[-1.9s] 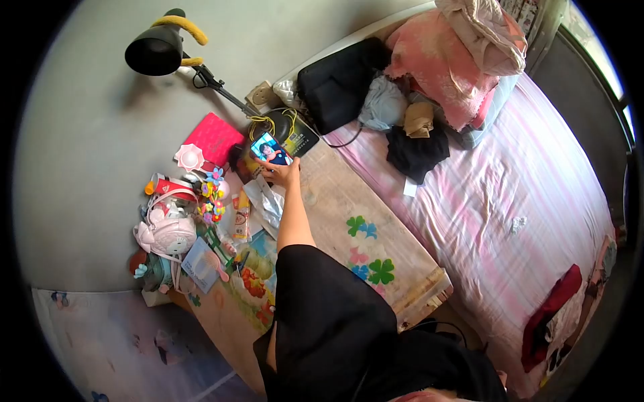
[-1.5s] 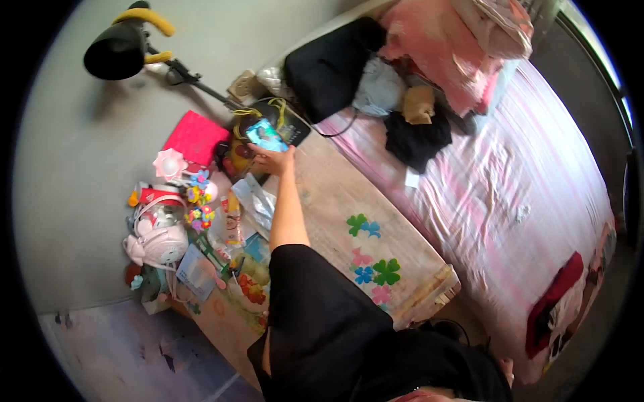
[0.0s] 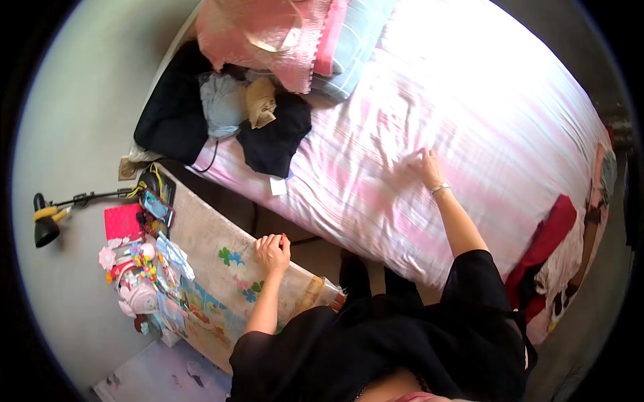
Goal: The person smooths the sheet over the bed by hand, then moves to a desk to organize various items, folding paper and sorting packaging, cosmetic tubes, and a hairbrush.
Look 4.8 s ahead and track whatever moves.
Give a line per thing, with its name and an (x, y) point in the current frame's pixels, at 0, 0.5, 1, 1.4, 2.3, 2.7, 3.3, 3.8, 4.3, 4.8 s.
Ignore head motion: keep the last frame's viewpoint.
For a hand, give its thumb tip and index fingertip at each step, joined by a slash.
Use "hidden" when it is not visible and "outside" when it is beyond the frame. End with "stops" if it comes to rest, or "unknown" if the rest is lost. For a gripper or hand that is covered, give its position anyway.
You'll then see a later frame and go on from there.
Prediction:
pink striped bed sheet: (443, 136) (433, 138) (442, 137) (430, 142) (440, 155) (433, 174) (498, 183) stops
small crumpled white tissue: hidden hidden hidden hidden hidden (488, 239) (457, 362) hidden hidden hidden
left hand: (284, 236)/(282, 241) (281, 235)/(280, 242) (282, 236)/(281, 241) (282, 236)/(280, 243) (284, 236)/(283, 242) (285, 237)/(282, 241) (331, 249)/(324, 238) (450, 290)/(444, 286) (461, 288)/(453, 280) (487, 278)/(484, 275)
right hand: (417, 161)/(420, 154) (416, 155)/(417, 154) (412, 148)/(420, 141) (408, 152)/(411, 153) (440, 187)/(449, 173) (484, 247)/(486, 246) (459, 361)/(462, 357) (483, 375)/(479, 377) (517, 354)/(514, 354) (536, 312)/(539, 306)

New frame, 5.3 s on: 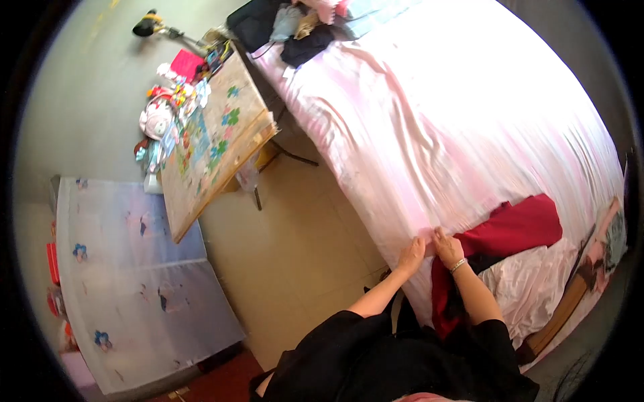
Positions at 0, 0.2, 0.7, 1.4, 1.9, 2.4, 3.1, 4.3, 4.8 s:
pink striped bed sheet: (463, 141) (451, 135) (427, 136) (437, 145) (461, 169) (533, 203) (526, 328) (589, 281) (580, 287)
left hand: (421, 246)/(420, 243) (423, 250)/(422, 246) (402, 262)/(402, 255) (420, 270)/(419, 260) (425, 289)/(426, 286) (433, 300)/(438, 290) outside (469, 401)/(467, 399) outside
right hand: (438, 243)/(436, 236) (430, 243)/(429, 240) (427, 248)/(431, 247) (446, 238)/(444, 235) (440, 298)/(440, 294) (458, 363)/(463, 361) outside (544, 354)/(544, 353) (542, 358)/(542, 356)

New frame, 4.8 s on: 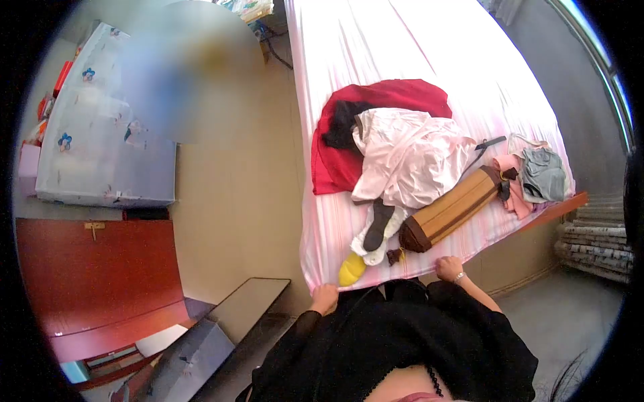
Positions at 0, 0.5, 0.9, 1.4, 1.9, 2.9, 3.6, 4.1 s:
pink striped bed sheet: (413, 55) (414, 58) (391, 65) (439, 78) (412, 59) (398, 51) (462, 96) (434, 70)
left hand: (335, 290)/(333, 291) (326, 288)/(321, 282) (302, 253)/(302, 257) (323, 231)/(324, 233) (318, 227)/(318, 240) (318, 224)/(322, 231) (308, 230)/(311, 225) (308, 242)/(297, 232)
right hand: (439, 266)/(440, 267) (444, 267)/(445, 266) (434, 260)/(431, 255) (455, 231)/(452, 229) (454, 210)/(453, 210) (458, 213)/(449, 214) (459, 216)/(458, 212) (458, 220)/(460, 219)

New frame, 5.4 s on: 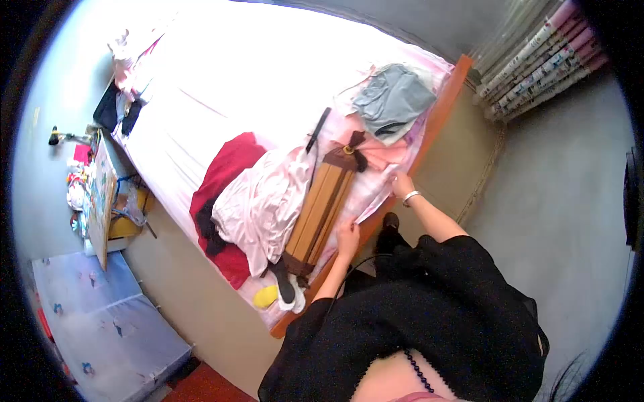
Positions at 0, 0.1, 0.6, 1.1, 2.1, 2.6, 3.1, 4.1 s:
pink striped bed sheet: (257, 90) (268, 78) (281, 78) (296, 58) (313, 36) (328, 41) (297, 55) (297, 51)
small crumpled white tissue: (393, 179) (407, 185) (435, 141) hidden hidden hidden hidden hidden
tan under-blanket: hidden hidden hidden hidden hidden hidden (438, 59) (454, 63)
left hand: (357, 225)/(356, 220) (376, 205)/(374, 197) (392, 186)/(381, 192) (391, 183)/(387, 188) (445, 67)/(440, 54) (446, 71)/(440, 63) (419, 49)/(412, 54) (453, 71)/(441, 65)
right hand: (395, 179)/(393, 173) (410, 174)/(405, 169) (430, 127)/(426, 123) (446, 81)/(445, 79) (448, 56)/(449, 58) (451, 31)/(451, 32) (423, 28)/(424, 33) (443, 59)/(438, 60)

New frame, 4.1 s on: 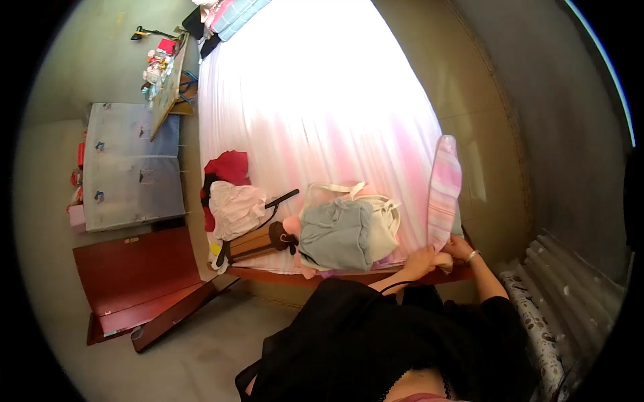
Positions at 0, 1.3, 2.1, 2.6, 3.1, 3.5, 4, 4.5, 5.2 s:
pink striped bed sheet: (312, 111) (324, 113) (331, 127) (330, 149) (319, 129) (320, 100) stops
small crumpled white tissue: hidden hidden hidden hidden hidden (527, 174) (550, 99) (440, 21) hidden
gray-green mattress pad: (457, 226) hidden hidden (448, 277) hidden hidden hidden hidden hidden
left hand: (433, 267)/(431, 250) (438, 268)/(444, 260) (424, 272)/(416, 270) (408, 266)/(410, 259) (372, 270)/(358, 269) (402, 249)/(376, 234) (451, 192)/(440, 183) (408, 82)/(397, 80) (397, 74)/(382, 77)
right hand: (441, 247)/(443, 238) (465, 246)/(467, 241) (436, 250)/(448, 235) (448, 261)/(452, 250) (491, 260)/(487, 256) (528, 175)/(527, 175) (549, 100)/(547, 101) (443, 24)/(439, 22) outside

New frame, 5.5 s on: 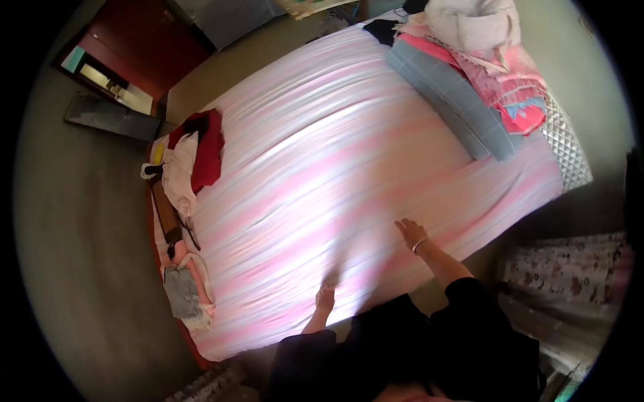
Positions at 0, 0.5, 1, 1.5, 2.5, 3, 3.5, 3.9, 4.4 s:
pink striped bed sheet: (337, 186) (313, 163) (311, 165) (308, 155) (382, 163) stops
left hand: (339, 299)/(331, 286) (311, 176)/(298, 165) (339, 222)/(330, 207) (321, 173)/(317, 163) (439, 245)/(441, 229) (514, 212)/(517, 201) (513, 182)/(517, 172) (556, 180)/(559, 172) (560, 221)/(564, 217)
right hand: (409, 235)/(398, 222) (362, 156)/(350, 149) (416, 226)/(407, 223) (309, 113)/(305, 109) (493, 295)/(493, 296) (515, 327)/(515, 329) (506, 325)/(505, 326) (514, 324)/(512, 325) (487, 338)/(484, 340)

